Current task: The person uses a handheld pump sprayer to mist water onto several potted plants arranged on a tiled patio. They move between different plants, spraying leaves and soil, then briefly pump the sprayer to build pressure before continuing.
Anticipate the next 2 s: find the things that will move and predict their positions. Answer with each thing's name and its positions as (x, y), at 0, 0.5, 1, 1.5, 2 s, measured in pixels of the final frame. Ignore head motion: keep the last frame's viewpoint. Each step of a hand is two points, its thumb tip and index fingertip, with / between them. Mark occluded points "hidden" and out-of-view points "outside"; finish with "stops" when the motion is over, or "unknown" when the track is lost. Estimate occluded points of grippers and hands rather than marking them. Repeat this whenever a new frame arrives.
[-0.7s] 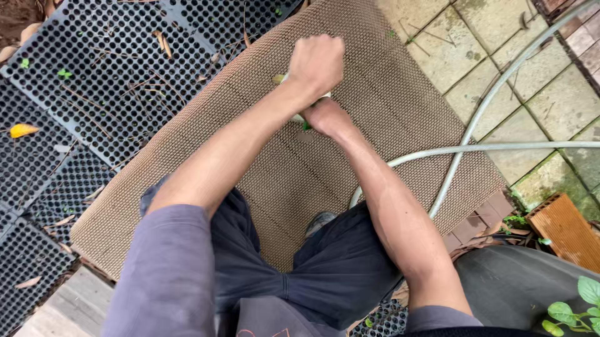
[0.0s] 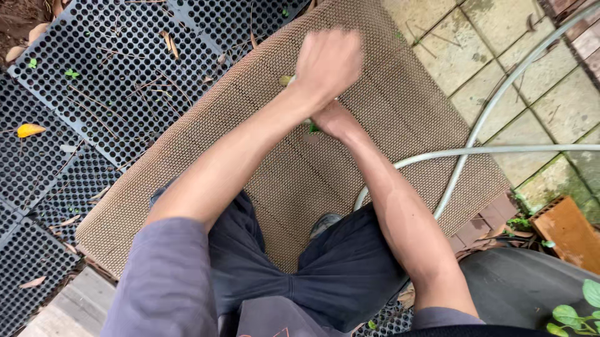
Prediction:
white and green pump sprayer: (307, 103) (335, 103) (333, 87) (331, 87) (327, 89)
left hand: (352, 53)/(349, 56) (354, 40)/(340, 34) (349, 48)/(333, 40) (347, 51)/(330, 46) (344, 48)/(327, 42)
right hand: (301, 110)/(306, 105) (357, 79)/(343, 101) (365, 51)/(347, 75) (362, 52)/(345, 76) (354, 54)/(341, 79)

